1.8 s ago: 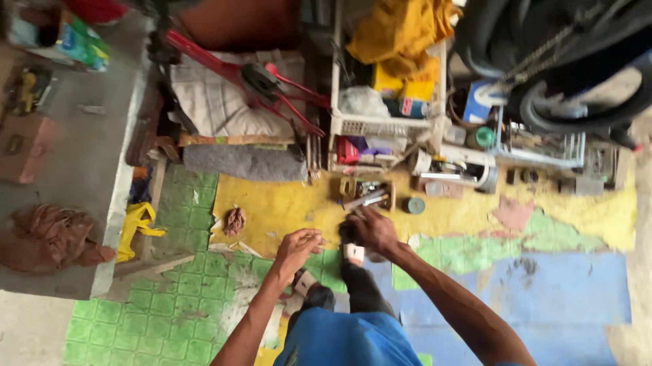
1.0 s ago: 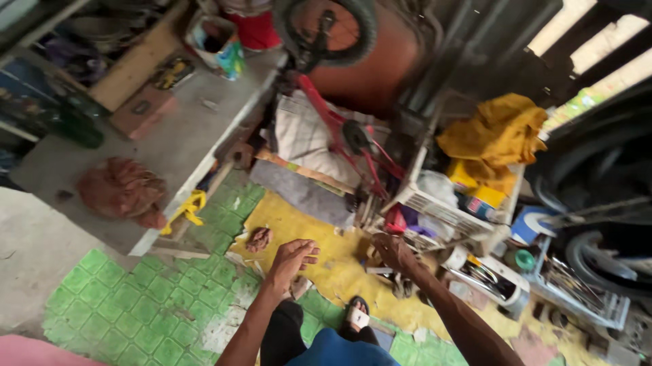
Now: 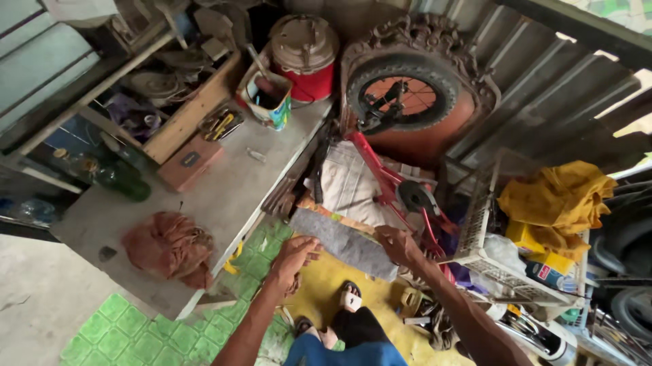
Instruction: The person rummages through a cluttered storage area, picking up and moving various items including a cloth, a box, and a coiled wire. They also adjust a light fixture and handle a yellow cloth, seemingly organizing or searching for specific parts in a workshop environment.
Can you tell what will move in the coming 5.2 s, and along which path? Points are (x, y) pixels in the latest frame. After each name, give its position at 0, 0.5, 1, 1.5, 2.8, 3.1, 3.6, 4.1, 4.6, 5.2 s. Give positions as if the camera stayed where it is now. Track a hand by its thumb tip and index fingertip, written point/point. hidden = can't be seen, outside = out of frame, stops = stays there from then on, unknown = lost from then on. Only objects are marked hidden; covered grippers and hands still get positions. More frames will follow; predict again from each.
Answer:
left hand: (316, 239)/(322, 240) (331, 214)/(334, 217) (325, 203)/(328, 207) (315, 191)/(320, 194) (328, 191)/(331, 196) (329, 185)/(333, 187) (322, 158)/(325, 162) (304, 149)/(308, 153) (265, 129)/(270, 130) (236, 133)/(246, 136)
right hand: (372, 233)/(371, 226) (371, 221)/(371, 215) (373, 213)/(373, 206) (364, 196)/(365, 188) (387, 201)/(387, 194) (382, 198)/(382, 190) (344, 167)/(344, 159) (319, 157)/(318, 147) (292, 130)/(285, 118) (249, 148)/(248, 131)

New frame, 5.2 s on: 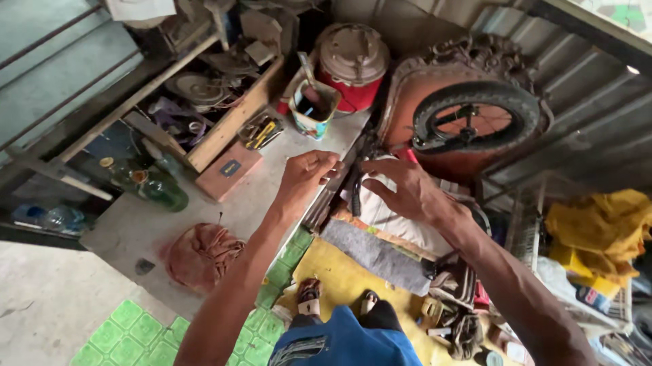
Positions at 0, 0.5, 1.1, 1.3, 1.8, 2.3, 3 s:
left hand: (333, 161)/(338, 162) (356, 165)/(360, 166) (368, 181)/(371, 181) (356, 167)/(359, 169) (311, 168)/(315, 171) (288, 170)/(294, 172) (241, 55)/(255, 62)
right hand: (366, 184)/(365, 165) (389, 186)/(387, 168) (393, 179)/(390, 166) (381, 164)/(375, 150) (307, 145)/(302, 131) (266, 161)/(265, 148) (252, 31)/outside

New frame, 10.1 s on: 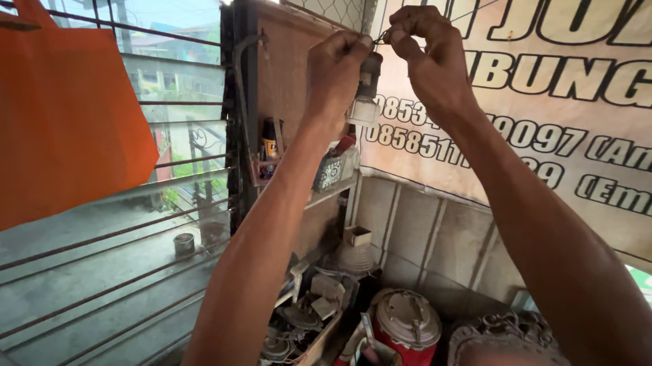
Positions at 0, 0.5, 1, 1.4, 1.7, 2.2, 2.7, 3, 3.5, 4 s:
right hand: (400, 39)/(395, 42) (403, 4)/(397, 6) (396, 54)/(400, 50) (390, 56)/(393, 56) (390, 57)/(389, 55) (385, 54)/(385, 48) (381, 47)/(383, 46) (385, 58)/(388, 56) stops

